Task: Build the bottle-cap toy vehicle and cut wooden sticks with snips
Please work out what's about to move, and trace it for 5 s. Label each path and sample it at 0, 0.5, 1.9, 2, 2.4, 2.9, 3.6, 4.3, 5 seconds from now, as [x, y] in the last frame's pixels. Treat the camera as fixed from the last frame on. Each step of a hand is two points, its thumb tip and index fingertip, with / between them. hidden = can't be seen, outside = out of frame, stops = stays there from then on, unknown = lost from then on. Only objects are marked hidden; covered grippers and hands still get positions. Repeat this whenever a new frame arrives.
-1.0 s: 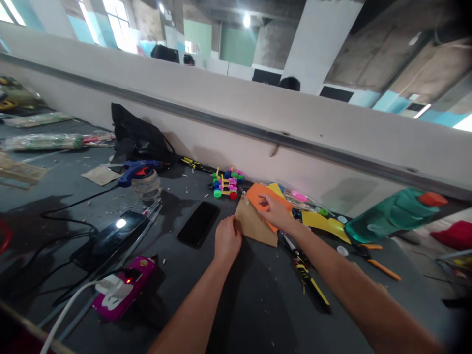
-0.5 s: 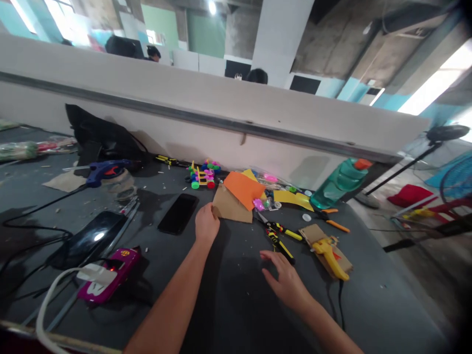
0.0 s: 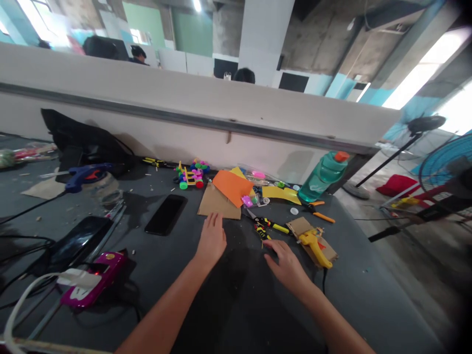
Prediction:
yellow and black snips: [261, 225] [261, 225] [261, 225] [262, 227] [264, 229] [274, 225] stops
left hand: [220, 229]/[222, 214] [249, 249]/[240, 229] [243, 253]/[234, 230] [248, 263]/[247, 239] [227, 243]/[211, 226] [264, 247]/[256, 227] [273, 265]/[254, 236] [257, 249]/[251, 229] [237, 229]/[242, 226]
right hand: [270, 255]/[263, 244] [255, 257]/[250, 243] [272, 253]/[270, 238] [270, 248]/[273, 229] [268, 243]/[273, 222] [273, 235]/[289, 223] stops

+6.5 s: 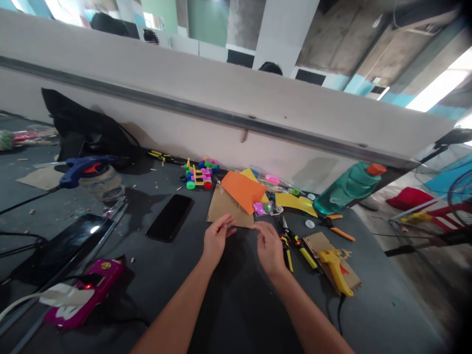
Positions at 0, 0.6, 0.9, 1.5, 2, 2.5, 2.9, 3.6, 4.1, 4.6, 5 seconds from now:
small white plastic wheel: hidden hidden hidden [279, 210] [279, 210] [277, 209] [276, 212] [244, 235] [280, 209] stops
left hand: [228, 221]/[232, 216] [249, 242]/[270, 235] [238, 233]/[248, 222] [253, 246]/[262, 246] [237, 248]/[245, 244] [235, 241]/[242, 242] [236, 240]/[242, 241] [246, 239]/[246, 237] [246, 239]/[245, 236] [243, 242]/[248, 241] [242, 243]/[247, 242]
right hand: [261, 232]/[251, 228] [261, 238]/[265, 218] [235, 268]/[245, 237] [252, 251]/[245, 233] [286, 207]/[280, 208] [278, 211]/[277, 213] [277, 216]/[276, 217] [246, 242]/[246, 244] [280, 215]/[277, 217] [288, 208]/[287, 208] [286, 208]/[286, 209]

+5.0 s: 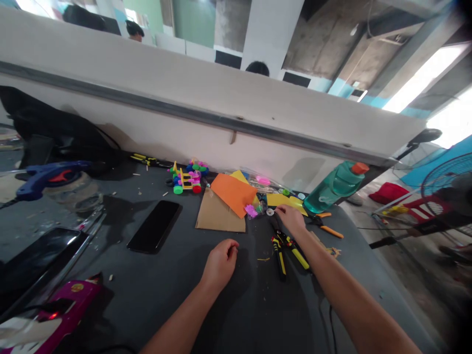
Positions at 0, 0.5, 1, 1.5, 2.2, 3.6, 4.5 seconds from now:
longer wooden stick: hidden hidden [262, 189] [280, 185] hidden [278, 317] [232, 250]
shorter wooden stick: hidden hidden hidden hidden hidden [236, 222] [234, 246]
left hand: [234, 249]/[239, 248] [234, 250]/[239, 249] [234, 250]/[240, 249] [234, 249]/[240, 250] [233, 250]/[240, 251] [242, 249]/[250, 242] [242, 264]/[249, 265]
right hand: [278, 209]/[277, 210] [274, 191]/[270, 190] [271, 190]/[268, 189] [298, 181]/[294, 183] [262, 188]/[264, 190] [259, 252]/[260, 257] [253, 292]/[244, 278]

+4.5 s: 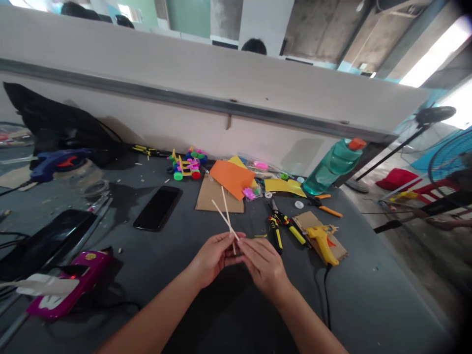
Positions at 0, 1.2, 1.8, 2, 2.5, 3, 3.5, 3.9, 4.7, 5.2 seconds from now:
longer wooden stick: [227, 223] [236, 255] [235, 248] [239, 253] [252, 257] [269, 256] [267, 250] [253, 260] [278, 241] [281, 237]
shorter wooden stick: [229, 219] [233, 247] [231, 245] [231, 244] [226, 240] [225, 222] [241, 226] [254, 254] [278, 238] [280, 234]
left hand: [236, 235]/[243, 236] [234, 245]/[238, 234] [236, 244]/[240, 236] [232, 237]/[236, 231] [210, 219]/[211, 217] [231, 233]/[233, 234] [242, 244]/[243, 246] [255, 264]/[256, 272] [253, 261]/[254, 265] [248, 254]/[248, 262]
right hand: [247, 258]/[237, 245] [232, 270]/[231, 282] [242, 262]/[240, 266] [244, 260]/[240, 264] [250, 260]/[244, 256] [270, 248]/[264, 232] [263, 254]/[260, 253] [255, 250]/[251, 250] [267, 246]/[265, 245] [265, 249]/[260, 237]

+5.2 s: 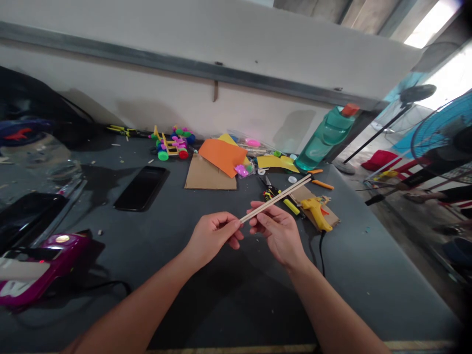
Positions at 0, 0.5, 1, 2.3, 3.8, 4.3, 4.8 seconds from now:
longer wooden stick: [276, 201] [277, 200] [245, 207] [239, 202] [275, 206] [279, 209] [272, 205]
shorter wooden stick: [274, 199] [271, 193] [243, 204] [234, 197] [225, 196] stops
left hand: [242, 221]/[242, 230] [239, 218]/[241, 227] [222, 218]/[222, 221] [216, 211]/[217, 207] [243, 224]/[243, 232] [238, 219]/[237, 233] [241, 223]/[240, 234]
right hand: [259, 214]/[254, 204] [259, 212]/[260, 211] [249, 221]/[251, 211] [251, 217]/[251, 209] [259, 213]/[257, 210] [260, 214]/[258, 215] [247, 218]/[248, 219]

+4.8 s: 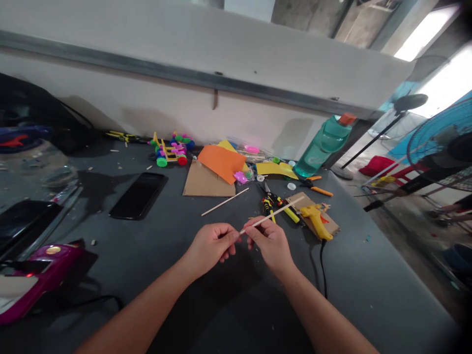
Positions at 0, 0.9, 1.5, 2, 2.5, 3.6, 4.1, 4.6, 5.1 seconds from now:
yellow and black snips: [271, 201] [271, 201] [270, 203] [265, 199] [235, 202] [238, 211] [239, 209] [250, 214] [247, 214]
longer wooden stick: [272, 214] [275, 215] [233, 192] [225, 186] [235, 193] [241, 201] [241, 199] [245, 205] [244, 204]
left hand: [240, 233]/[239, 244] [242, 235]/[240, 246] [224, 217]/[226, 221] [223, 217]/[224, 220] [234, 218]/[230, 231] [239, 224]/[231, 236] [238, 224]/[230, 236] [239, 232]/[228, 244] [238, 229]/[228, 240]
right hand: [246, 228]/[247, 228] [245, 231]/[246, 230] [268, 222]/[275, 218] [291, 217]/[284, 218] [259, 225]/[250, 227] [244, 219]/[239, 216] [261, 199]/[257, 202] [253, 213]/[253, 214] [256, 210]/[256, 216]

